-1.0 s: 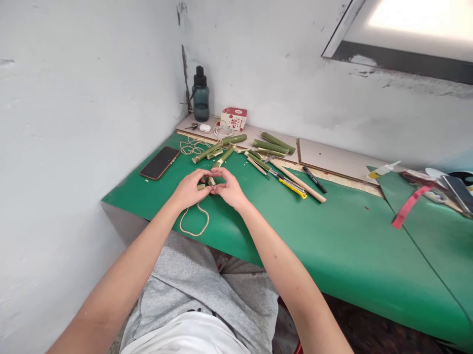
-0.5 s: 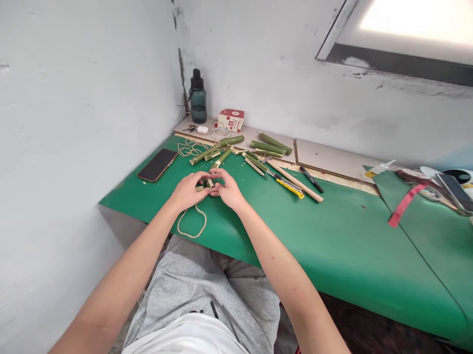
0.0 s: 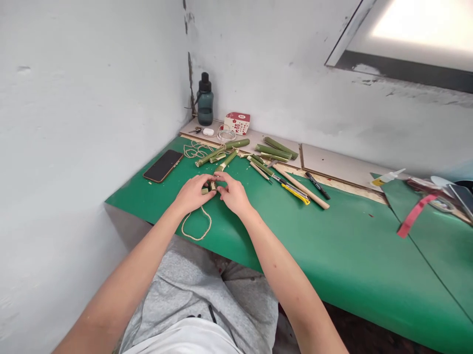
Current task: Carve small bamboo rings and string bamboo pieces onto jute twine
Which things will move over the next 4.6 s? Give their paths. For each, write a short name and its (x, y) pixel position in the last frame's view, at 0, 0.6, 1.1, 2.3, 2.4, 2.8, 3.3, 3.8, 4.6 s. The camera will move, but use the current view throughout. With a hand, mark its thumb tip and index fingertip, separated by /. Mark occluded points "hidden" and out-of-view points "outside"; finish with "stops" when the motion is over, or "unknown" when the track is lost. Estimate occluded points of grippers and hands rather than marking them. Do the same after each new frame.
small green bamboo ring: (213, 186) (216, 185) (216, 186) (222, 182) (222, 181) (221, 181) (219, 184) (219, 183) (215, 182)
right hand: (220, 189)/(212, 174) (220, 186)/(219, 174) (219, 186)/(220, 173) (226, 181)/(231, 174) (227, 181)/(231, 174) (224, 181)/(226, 176) (222, 182)/(225, 178) (221, 182)/(225, 175) (217, 187)/(219, 180)

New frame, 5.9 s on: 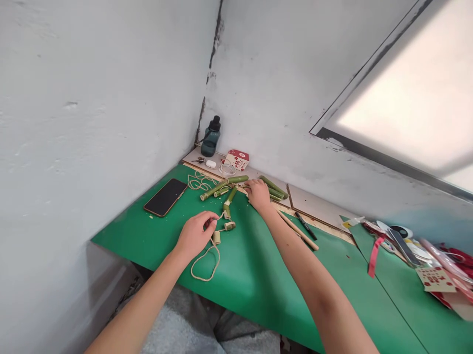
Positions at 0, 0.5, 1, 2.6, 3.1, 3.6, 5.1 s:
length of jute twine: (204, 279) (202, 272) (201, 271) (68, 125) (114, 253) (147, 262) (168, 275)
short pale bamboo tube: (217, 238) (217, 238) (217, 238) (218, 169) (209, 230) (200, 234) (200, 226)
small green bamboo ring: (230, 226) (230, 226) (230, 226) (232, 173) (219, 201) (208, 225) (210, 230)
slim short bamboo tube: (247, 187) (262, 215) (259, 217) (246, 236) (246, 236) (246, 236) hidden
short green bamboo segment: (227, 212) (227, 212) (227, 212) hidden hidden hidden (219, 222)
left hand: (214, 221)/(218, 222) (210, 214)/(209, 214) (218, 222)/(213, 225) unknown
right hand: (247, 190)/(243, 188) (260, 219)/(259, 216) (259, 222)/(257, 219) (230, 171)/(225, 175) (209, 215)/(210, 224) (220, 230)/(210, 218) (228, 227)/(223, 217)

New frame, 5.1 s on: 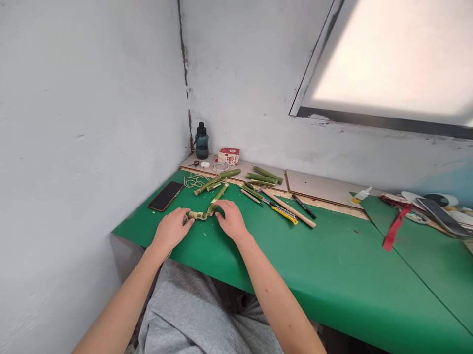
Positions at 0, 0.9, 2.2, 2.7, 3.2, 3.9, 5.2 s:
length of jute twine: (169, 254) (177, 234) (208, 226) (178, 251) stops
left hand: (191, 218)/(190, 214) (176, 237)/(176, 235) (207, 218)/(208, 215) (206, 218)/(208, 215) (200, 210)/(203, 213) (200, 211)/(198, 214) (197, 208)/(196, 213)
right hand: (219, 213)/(213, 204) (218, 212)/(212, 207) (211, 224)/(212, 219) (220, 210)/(219, 212) (222, 210)/(220, 212) (219, 212)/(218, 213) (208, 217)/(205, 212)

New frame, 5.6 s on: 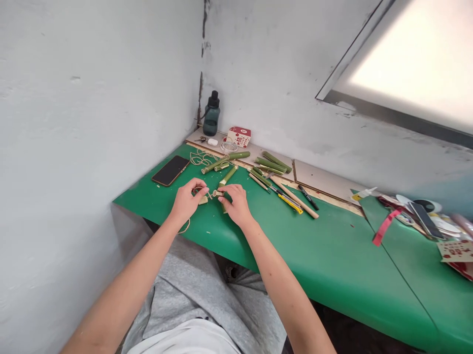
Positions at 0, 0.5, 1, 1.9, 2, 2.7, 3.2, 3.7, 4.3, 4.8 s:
left hand: (208, 188)/(205, 189) (208, 187)/(204, 190) (208, 186)/(206, 187) (211, 190)/(209, 191) (212, 191)/(211, 191) (212, 193)/(213, 195) (212, 192)/(214, 192) (213, 194)/(213, 196) (213, 193)/(214, 195) (211, 192)/(214, 190)

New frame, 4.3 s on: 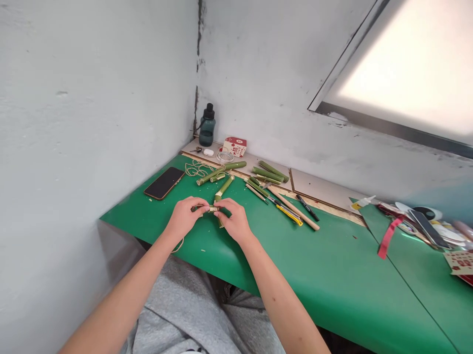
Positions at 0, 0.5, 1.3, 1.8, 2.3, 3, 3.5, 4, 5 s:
length of jute twine: (180, 246) (179, 247) (178, 248) (178, 247) (178, 247) (179, 247) (179, 246) (179, 247) (228, 201)
right hand: (215, 212)/(212, 206) (216, 210)/(215, 204) (215, 211)/(215, 204) (217, 211)/(220, 203) (217, 212)/(220, 203) (215, 213)/(218, 204) (214, 211)/(215, 204) (216, 208)/(217, 205) (238, 197)/(240, 197)

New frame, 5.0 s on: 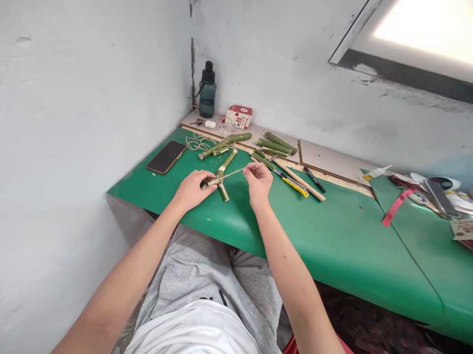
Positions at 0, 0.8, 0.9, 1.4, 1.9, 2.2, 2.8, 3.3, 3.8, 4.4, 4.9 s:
length of jute twine: (233, 173) (246, 172) (247, 172) (238, 172) (237, 172) (238, 174) (241, 172) (239, 177) (230, 176) (227, 178) (221, 177)
short pale bamboo tube: (201, 190) (201, 190) (201, 190) (201, 189) (179, 182) (181, 182) (185, 183) (189, 190) stops
small green bamboo ring: (211, 183) (200, 176) (198, 174) (198, 176) (198, 176) (198, 177) (198, 183) (200, 189) stops
left hand: (215, 185)/(216, 180) (202, 180)/(202, 177) (201, 177)/(202, 174) (200, 195)/(197, 185) (171, 185)/(180, 176) (198, 183)/(200, 171) (189, 183)/(195, 172) (188, 193)/(204, 181) (203, 189)/(205, 182) (201, 191)/(205, 180) (203, 190)/(206, 186)
right hand: (243, 169)/(246, 168) (290, 169)/(294, 171) (292, 170)/(296, 172) (261, 165)/(262, 165) (269, 165)/(271, 164) (275, 165)/(277, 165) (299, 167)/(300, 171) (282, 166)/(284, 167) (250, 168)/(243, 166) (228, 181)/(223, 182) (234, 172)/(230, 173)

